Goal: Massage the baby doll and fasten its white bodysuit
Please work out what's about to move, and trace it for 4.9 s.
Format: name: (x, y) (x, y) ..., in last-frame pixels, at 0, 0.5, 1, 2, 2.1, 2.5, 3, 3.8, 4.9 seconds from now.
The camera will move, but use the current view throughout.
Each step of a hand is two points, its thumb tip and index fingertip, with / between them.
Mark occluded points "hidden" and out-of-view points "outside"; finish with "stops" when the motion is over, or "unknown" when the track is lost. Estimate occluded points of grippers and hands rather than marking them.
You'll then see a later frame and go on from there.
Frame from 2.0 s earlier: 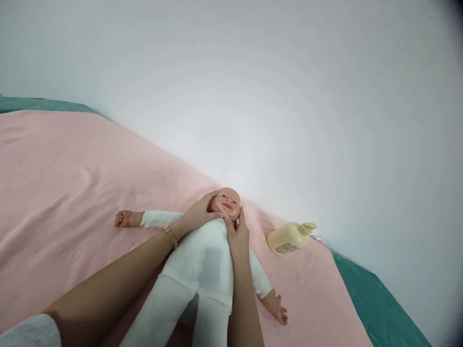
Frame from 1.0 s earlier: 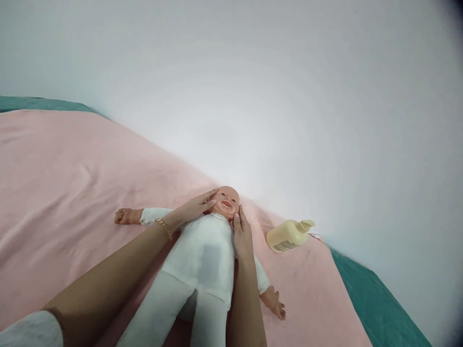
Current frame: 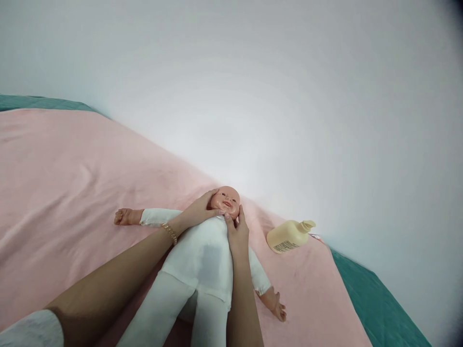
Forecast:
left hand: (224, 211)/(220, 190) (222, 205)/(221, 189) (220, 202)/(221, 188) (225, 210)/(220, 190) (225, 209)/(221, 190) (222, 204)/(219, 189) unknown
right hand: (227, 212)/(240, 205) (234, 211)/(241, 205) (238, 211)/(242, 204) (228, 212)/(240, 206) (229, 212)/(240, 206) (235, 212)/(241, 206) (234, 210)/(241, 205) (228, 212)/(240, 205) (232, 211)/(241, 205)

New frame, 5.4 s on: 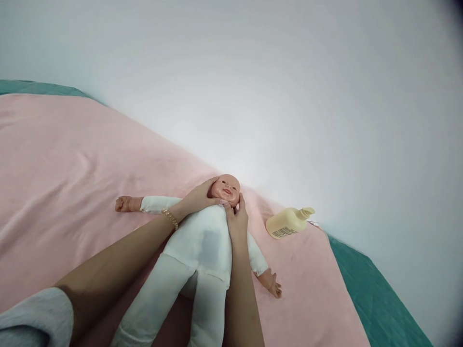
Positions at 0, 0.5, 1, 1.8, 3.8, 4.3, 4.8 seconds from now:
left hand: (226, 201)/(221, 177) (223, 195)/(220, 177) (221, 189)/(219, 176) (220, 189)/(218, 175) unknown
right hand: (225, 200)/(240, 193) (230, 199)/(240, 193) (236, 198)/(240, 192) (236, 198)/(241, 193) (298, 221)/(307, 204) (304, 231)/(319, 216) (267, 233)/(229, 192)

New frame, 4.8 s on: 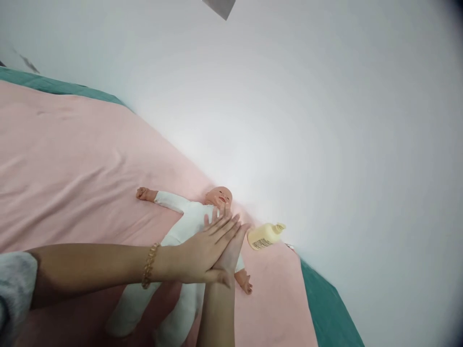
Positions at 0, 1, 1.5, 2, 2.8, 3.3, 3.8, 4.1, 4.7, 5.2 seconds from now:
left hand: (235, 285)/(242, 225) (215, 256)/(228, 221) (208, 230)/(207, 238) unknown
right hand: (247, 225)/(226, 197) (219, 231)/(206, 229) (198, 235)/(202, 216) (215, 229)/(221, 218) (196, 235)/(191, 220) (205, 229)/(214, 217) (213, 232)/(220, 224) (218, 232)/(224, 223) (195, 257)/(191, 239) (204, 237)/(212, 221)

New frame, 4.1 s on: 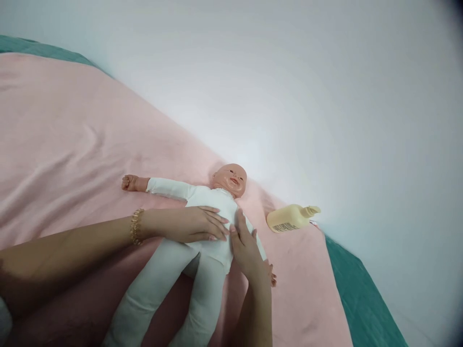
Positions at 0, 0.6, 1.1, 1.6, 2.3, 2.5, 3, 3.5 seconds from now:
left hand: (218, 241)/(230, 246) (206, 231)/(217, 198) (189, 245)/(212, 197) (196, 281)/(228, 257) (207, 228)/(219, 196) (201, 226)/(216, 193) (191, 235)/(213, 195) (191, 237)/(214, 195)
right hand: (232, 223)/(240, 209) (204, 266)/(198, 242) (216, 231)/(225, 208) unknown

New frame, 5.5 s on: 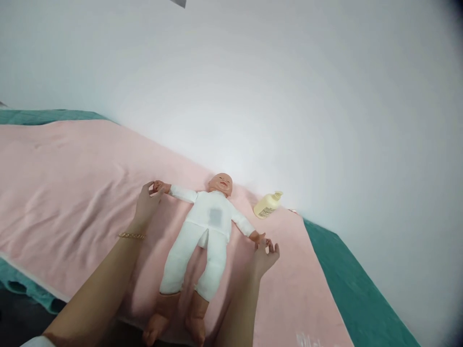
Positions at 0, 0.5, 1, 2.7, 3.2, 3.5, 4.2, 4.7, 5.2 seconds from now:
left hand: (164, 187)/(157, 181) (183, 179)/(177, 172) (209, 210)/(210, 205) (167, 180)/(168, 179) (207, 216)/(213, 211) (207, 218)/(212, 213) (180, 179)/(177, 174) (156, 175)/(164, 186) (198, 193)/(197, 186)
right hand: (265, 235)/(278, 242) (266, 222)/(271, 220) (226, 223)/(230, 213) (267, 230)/(267, 228) (228, 220)/(234, 212) (219, 224)/(223, 215) (262, 222)/(268, 220) (268, 235)/(262, 229) (251, 218)/(260, 210)

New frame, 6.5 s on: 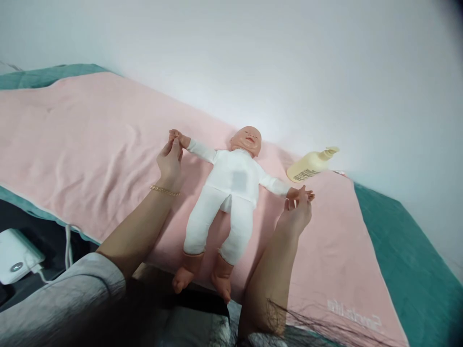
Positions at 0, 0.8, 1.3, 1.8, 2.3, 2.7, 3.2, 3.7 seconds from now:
left hand: (178, 139)/(178, 134) (200, 144)/(200, 135) (232, 184)/(238, 175) (216, 154)/(217, 144) (170, 140)/(178, 145) (188, 136)/(189, 137) (228, 182)/(233, 173) (226, 171)/(227, 162)
right hand: (304, 193)/(306, 190) (289, 185)/(302, 179) (248, 189)/(250, 178) (283, 184)/(296, 176) (295, 200)/(298, 199) (300, 192)/(312, 189) (247, 187)/(248, 175) (260, 185)/(269, 173)

